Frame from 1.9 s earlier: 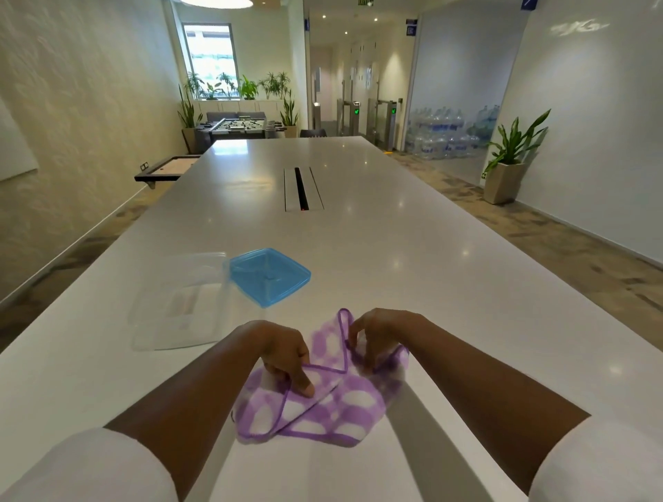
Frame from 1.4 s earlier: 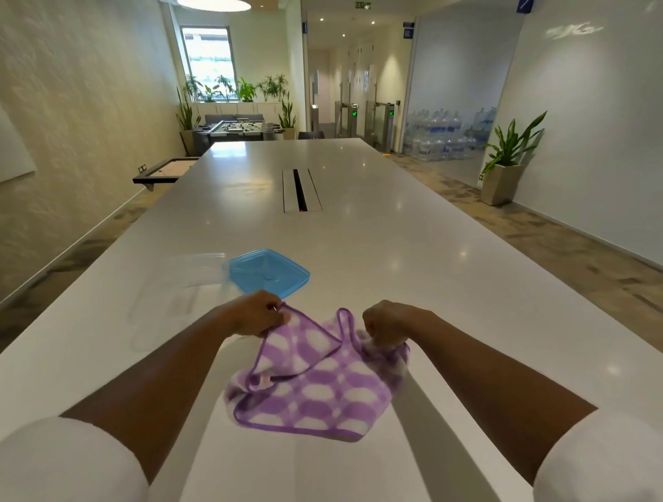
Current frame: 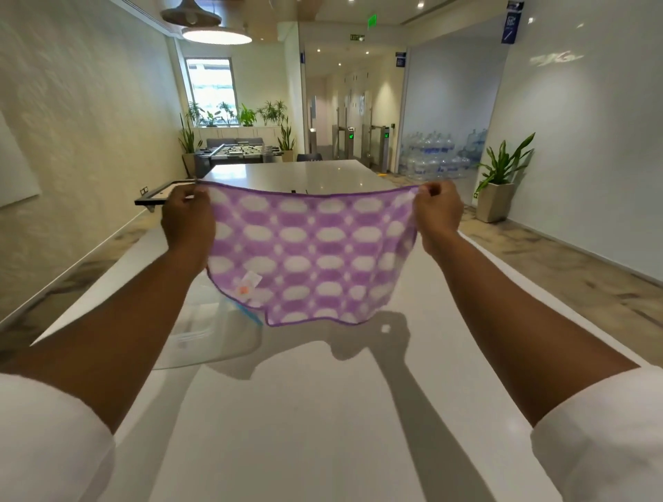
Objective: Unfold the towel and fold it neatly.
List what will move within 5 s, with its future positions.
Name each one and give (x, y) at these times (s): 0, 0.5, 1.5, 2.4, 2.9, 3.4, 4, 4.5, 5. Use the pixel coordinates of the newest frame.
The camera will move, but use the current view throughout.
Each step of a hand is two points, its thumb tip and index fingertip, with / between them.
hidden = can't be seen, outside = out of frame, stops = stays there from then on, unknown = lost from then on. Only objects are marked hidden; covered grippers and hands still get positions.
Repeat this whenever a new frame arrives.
purple and white patterned towel: (311, 254) (323, 266) (321, 352) (321, 353) (321, 352) (317, 341) (310, 303) (306, 271) (312, 303)
left hand: (197, 187)/(205, 186) (222, 209)/(230, 215) (307, 265)/(308, 264) (315, 267)/(311, 272) (319, 267)/(313, 274) (306, 253)/(314, 257) (294, 219)/(304, 219) (247, 218)/(251, 216) (262, 270)/(268, 275)
right hand: (423, 187)/(421, 187) (436, 204)/(431, 199) (331, 278)/(331, 275) (318, 276)/(318, 275) (321, 275)/(325, 268) (345, 278)/(331, 265) (347, 286)/(345, 274) (347, 223)/(351, 227) (354, 274)/(350, 256)

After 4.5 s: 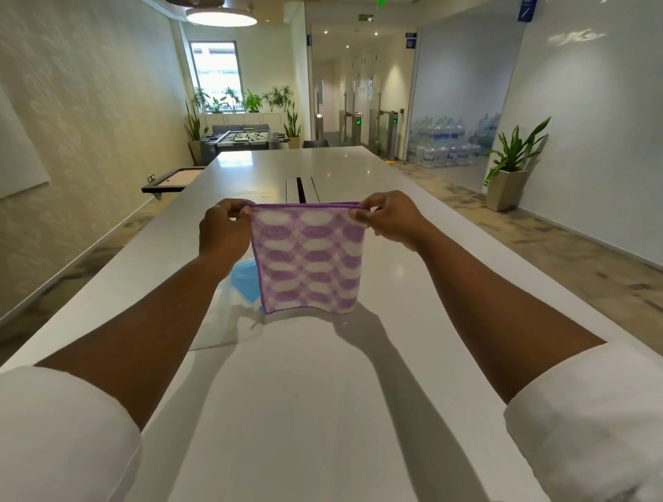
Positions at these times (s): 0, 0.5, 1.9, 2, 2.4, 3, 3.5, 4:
purple and white patterned towel: (308, 259) (313, 290) (318, 354) (319, 353) (319, 352) (320, 358) (316, 358) (329, 355)
left hand: (248, 205)/(252, 203) (263, 257)/(269, 262) (270, 328)/(269, 333) (270, 328)/(268, 333) (270, 328)/(266, 330) (315, 321)/(317, 313) (307, 339)/(297, 320) (317, 322)/(309, 319)
right hand: (349, 209)/(353, 214) (356, 262)/(352, 243) (358, 330)/(361, 330) (355, 326)/(362, 329) (351, 321)/(364, 328) (320, 314)/(326, 312) (319, 339)/(328, 320) (352, 324)/(369, 324)

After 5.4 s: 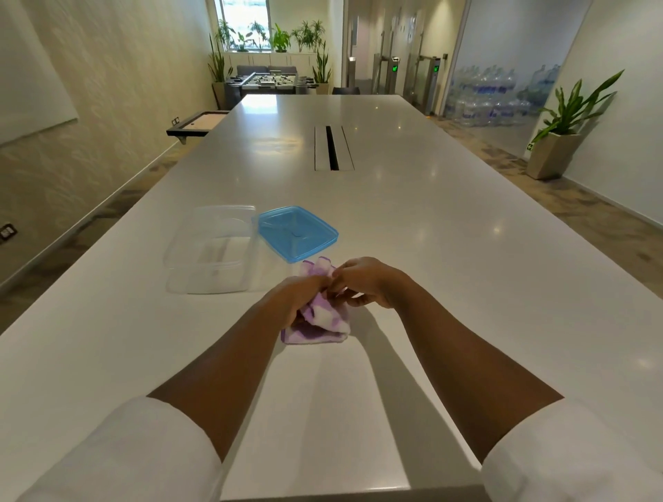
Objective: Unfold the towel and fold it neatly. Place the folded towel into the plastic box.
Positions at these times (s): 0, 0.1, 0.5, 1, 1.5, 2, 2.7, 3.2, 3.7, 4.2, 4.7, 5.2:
purple and white patterned towel: (319, 311) (317, 311) (308, 313) (322, 315) (320, 313) (312, 298) (293, 258) (251, 224) (207, 211) (213, 233) (217, 259) (217, 261)
left hand: (334, 282)/(329, 295) (328, 282)/(322, 289) (310, 288)/(304, 293) (322, 279)/(320, 268) (313, 299)/(301, 276) (327, 303)/(309, 283) (260, 240)/(275, 241) (227, 199)/(229, 229) (184, 188)/(179, 215) (193, 214)/(186, 202) (197, 250)/(195, 244) (200, 252)/(197, 245)
right hand: (331, 294)/(329, 287) (332, 295)/(329, 287) (310, 305)/(308, 280) (313, 314)/(318, 290) (320, 300)/(340, 291) (319, 283)/(317, 290) (305, 243)/(313, 251) (266, 219)/(272, 219) (229, 206)/(239, 200) (235, 229)/(244, 220) (239, 246)/(243, 239) (237, 244)/(247, 239)

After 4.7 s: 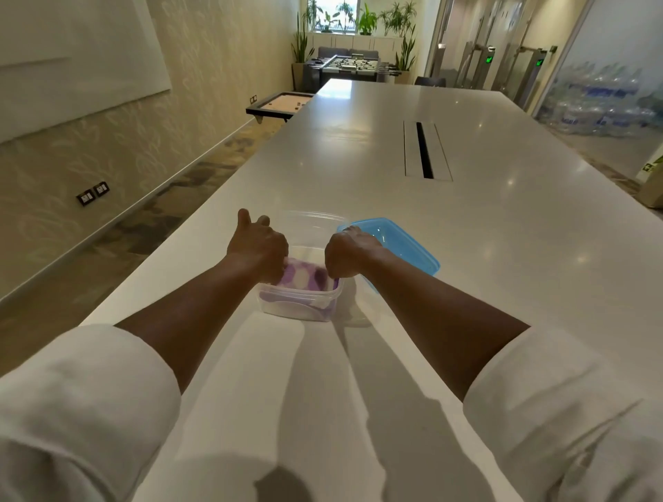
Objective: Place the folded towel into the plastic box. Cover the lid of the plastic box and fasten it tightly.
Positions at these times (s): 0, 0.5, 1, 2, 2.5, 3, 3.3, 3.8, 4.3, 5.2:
blue plastic lid: (395, 244) (395, 244) (395, 244) (404, 232) (389, 131) (313, 209) (301, 233) (303, 246) (299, 253) (296, 261)
clear plastic box: (302, 271) (302, 271) (302, 271) (302, 271) (302, 271) (302, 271) (302, 271) (302, 271) (302, 271) (295, 302)
left hand: (281, 263)/(278, 254) (283, 265)/(280, 256) (285, 241)/(284, 222) (284, 229)/(278, 214) (292, 202)/(289, 197) (270, 195)/(271, 213) (266, 218)/(262, 220) (264, 231)/(261, 231) (265, 243)/(255, 238) (254, 247)/(249, 273)
right hand: (328, 267)/(331, 257) (327, 265)/(336, 257) (337, 216)/(339, 225) (389, 247)/(392, 239) (400, 141)/(407, 132) (356, 203)/(343, 204) (344, 247)/(336, 244) (344, 259)/(337, 257) (346, 267)/(338, 265) (336, 277)/(337, 279)

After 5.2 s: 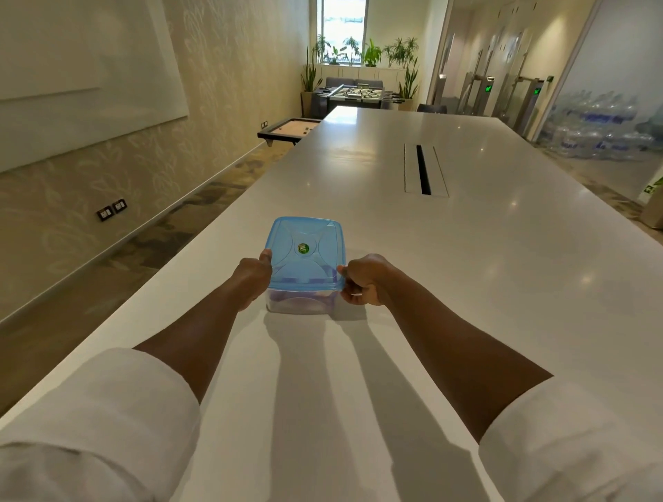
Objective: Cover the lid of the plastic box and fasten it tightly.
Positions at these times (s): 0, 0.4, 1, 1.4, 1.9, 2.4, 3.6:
clear plastic box: (302, 294) (303, 293) (304, 273) (304, 266) (302, 269) (300, 268) (306, 268)
left hand: (267, 248)/(261, 273) (264, 245)/(266, 268) (278, 223)/(274, 239) (281, 213)/(275, 227) (280, 214)/(276, 229) (278, 216)/(275, 228) (305, 214)/(298, 215)
right hand: (338, 275)/(339, 277) (340, 276)/(339, 276) (335, 236)/(337, 249) (336, 221)/(336, 233) (336, 222)/(335, 236) (337, 225)/(335, 236) (342, 227)/(341, 234)

